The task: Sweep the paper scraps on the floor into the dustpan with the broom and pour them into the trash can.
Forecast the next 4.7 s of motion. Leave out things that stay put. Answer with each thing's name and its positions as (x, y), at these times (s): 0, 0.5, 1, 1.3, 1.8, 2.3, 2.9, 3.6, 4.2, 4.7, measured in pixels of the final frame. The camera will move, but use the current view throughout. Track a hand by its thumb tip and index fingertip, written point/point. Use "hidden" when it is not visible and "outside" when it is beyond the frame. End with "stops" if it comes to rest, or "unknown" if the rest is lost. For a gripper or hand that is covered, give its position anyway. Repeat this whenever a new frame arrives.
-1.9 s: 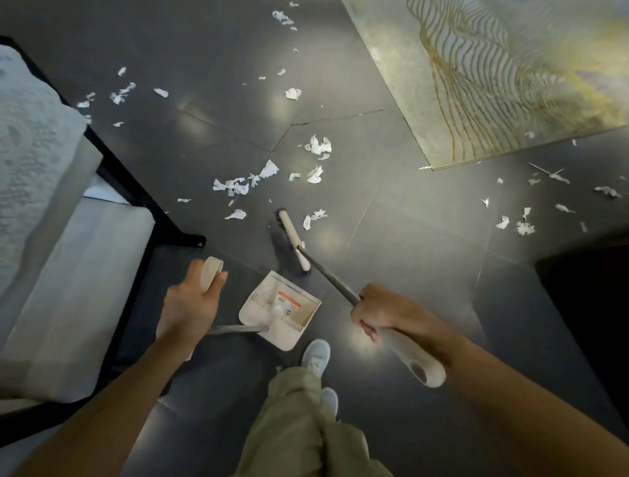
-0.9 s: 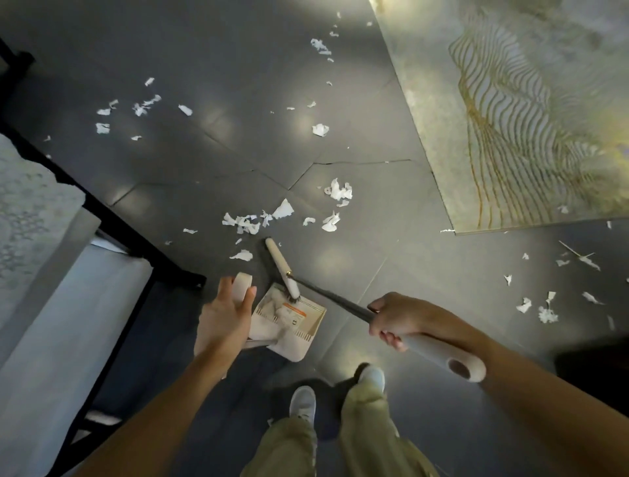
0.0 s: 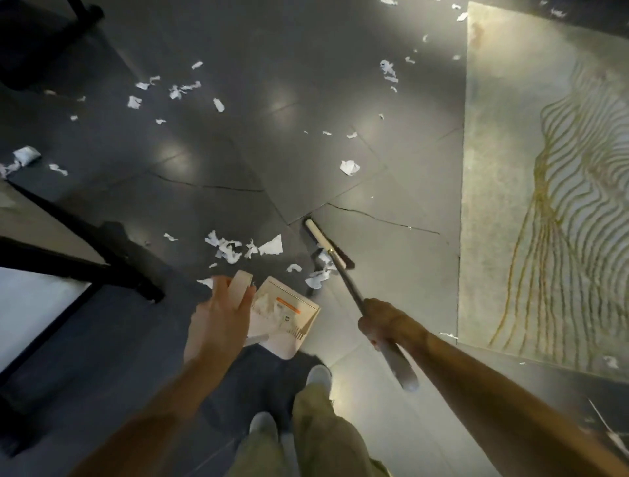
long-handled broom: (349, 283) (310, 327) (232, 282) (208, 317) (174, 419) (148, 408) (143, 433) (210, 160) (118, 141) (161, 133)
beige long-handled dustpan: (282, 318) (262, 350) (151, 421) (130, 423) (124, 467) outside outside (170, 215) (119, 173) (130, 167)
cluster of torn white paper: (239, 248) (239, 248) (184, 285) (170, 311) (89, 443) hidden hidden hidden hidden hidden
crumpled white paper clump: (322, 266) (268, 304) hidden hidden hidden hidden hidden hidden hidden hidden
left hand: (232, 332)/(238, 301) (217, 322)/(217, 309) (69, 448)/(64, 453) (37, 435)/(31, 454) (25, 455)/(18, 465) outside outside (76, 226)/(80, 250) (42, 187)/(53, 205) (43, 177)/(54, 197)
right hand: (363, 324)/(363, 319) (348, 369)/(342, 367) (268, 313)/(266, 317) (242, 343)/(246, 338) (215, 441)/(221, 427) (190, 420)/(195, 423) (193, 444)/(197, 425) (245, 159)/(241, 168) (160, 132)/(157, 140) (194, 106)/(191, 122)

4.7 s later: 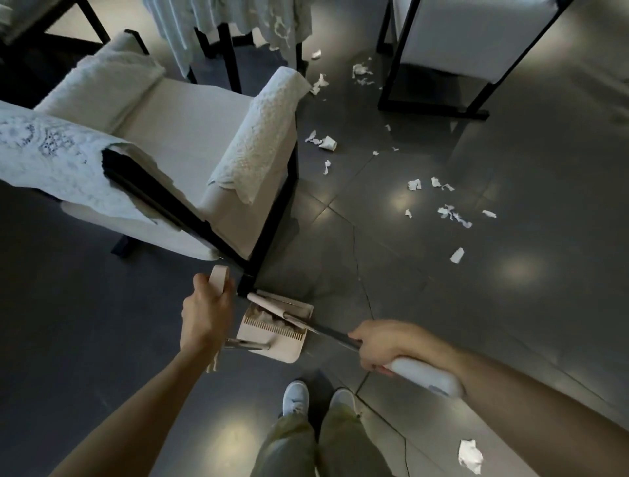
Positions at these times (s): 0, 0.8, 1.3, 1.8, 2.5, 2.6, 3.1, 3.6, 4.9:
long-handled broom: (329, 333) (404, 231) (424, 124) (394, 68) (389, 52) (398, 43) outside outside outside
beige long-handled dustpan: (274, 329) (336, 231) (382, 130) (367, 79) (370, 48) (372, 47) (373, 11) outside outside
curled white paper scrap: (327, 144) (327, 144) (327, 144) (327, 144) (320, 171) hidden hidden hidden hidden
left hand: (227, 276)/(214, 289) (295, 192)/(282, 202) (343, 100)/(333, 113) (339, 53)/(333, 63) (333, 17)/(329, 24) (336, 14)/(330, 21) outside outside outside
right hand: (372, 367)/(361, 354) (444, 267)/(434, 245) (453, 148)/(442, 139) (418, 85)/(411, 81) (418, 50)/(408, 63) (426, 35)/(413, 50) outside/(418, 4) outside outside

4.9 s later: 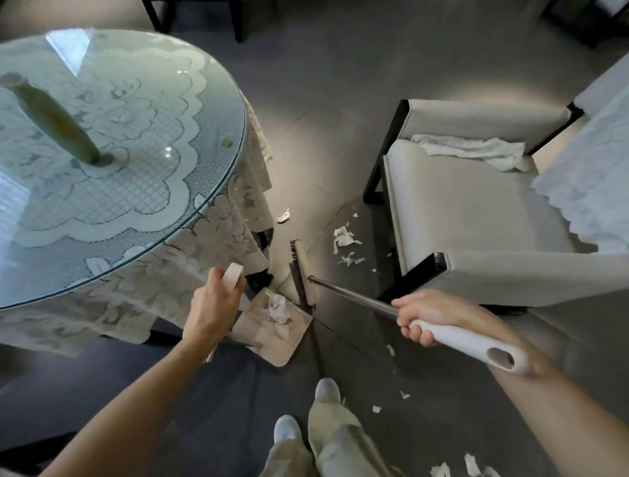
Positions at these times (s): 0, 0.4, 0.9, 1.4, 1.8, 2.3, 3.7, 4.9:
long-handled broom: (354, 296) (384, 251) (386, 239) (356, 251) (380, 206) (371, 207) (347, 240) (294, 360)
beige long-handled dustpan: (272, 328) (297, 291) (313, 253) (302, 251) (310, 231) (316, 231) (311, 286) outside
shredded white paper clump: (344, 238) (344, 238) (344, 238) (315, 206) (331, 200) (331, 200) (314, 251) outside
left hand: (242, 275)/(229, 282) (249, 262)/(240, 265) (265, 237)/(254, 241) (287, 213)/(277, 213) (282, 206)/(274, 211) (279, 222)/(270, 230) (274, 300)/(267, 309) outside
right hand: (397, 323)/(382, 311) (405, 285)/(397, 278) (390, 273)/(391, 271) (374, 284)/(372, 270) (391, 230)/(391, 228) (394, 236)/(389, 233) (382, 257)/(371, 252) (346, 365)/(321, 350)

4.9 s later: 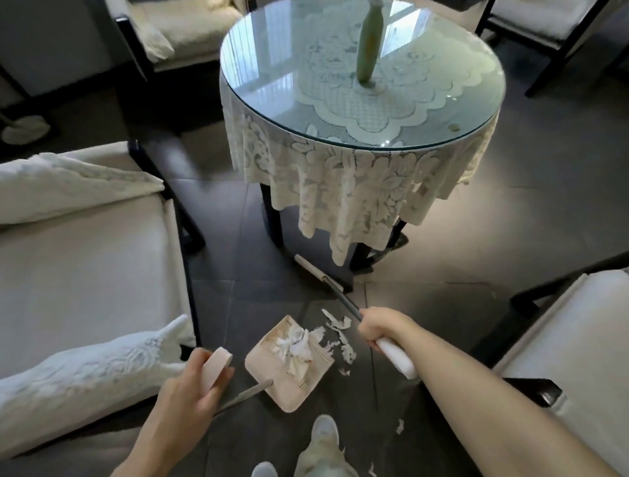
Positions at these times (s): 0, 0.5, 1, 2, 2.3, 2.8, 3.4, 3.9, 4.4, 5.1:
long-handled broom: (346, 301) outside outside outside outside outside hidden hidden hidden hidden
beige long-handled dustpan: (289, 364) outside outside outside outside hidden hidden hidden hidden hidden
shredded white paper clump: (338, 334) (338, 334) (338, 334) (338, 334) (338, 334) outside outside hidden hidden hidden
left hand: (230, 373)/(222, 372) outside outside unknown
right hand: (377, 343)/(368, 320) outside outside outside outside outside unknown

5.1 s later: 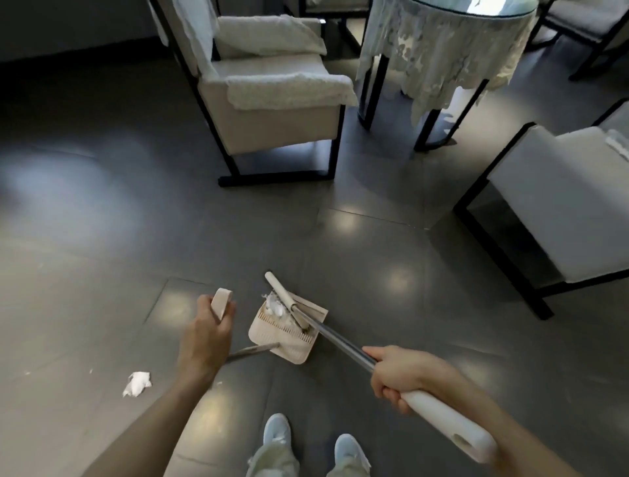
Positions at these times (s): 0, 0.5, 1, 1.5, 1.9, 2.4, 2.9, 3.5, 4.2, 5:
long-handled broom: (336, 338) (274, 310) (203, 272) (223, 278) (216, 395) (147, 402) (67, 373) (115, 466) outside outside
beige long-handled dustpan: (287, 329) (186, 361) (95, 394) (133, 443) outside outside outside outside outside outside
left hand: (231, 301)/(221, 309) (114, 393)/(108, 412) outside outside outside outside outside outside outside outside
right hand: (377, 384)/(357, 342) (333, 331)/(304, 301) (242, 283)/(236, 278) (257, 289)/(257, 289) (265, 390)/(255, 387) (200, 387)/(195, 390) (113, 358)/(107, 355) (156, 407)/(153, 429) (22, 370)/(10, 385) outside

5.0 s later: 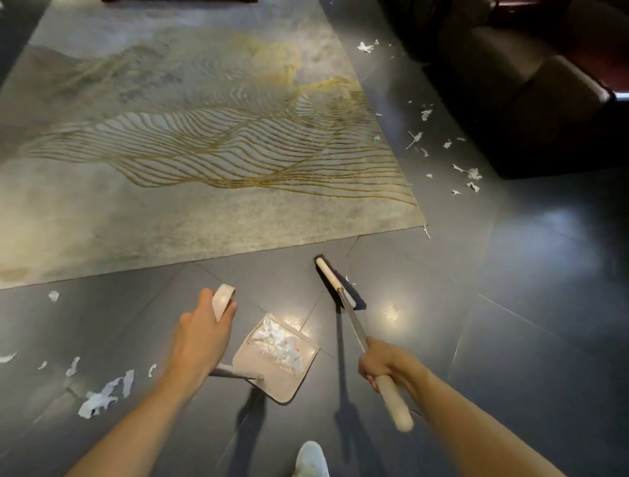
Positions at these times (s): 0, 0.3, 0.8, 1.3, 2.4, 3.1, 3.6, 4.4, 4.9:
long-handled broom: (354, 320) (291, 403) outside outside outside outside outside outside (305, 410)
beige long-handled dustpan: (275, 358) (250, 390) outside outside outside outside outside outside (221, 367)
left hand: (231, 299)/(215, 312) (215, 322)/(201, 336) outside outside outside outside outside outside (141, 275)/(133, 278)
right hand: (363, 371)/(361, 357) (325, 466)/(312, 442) outside outside outside outside outside outside outside

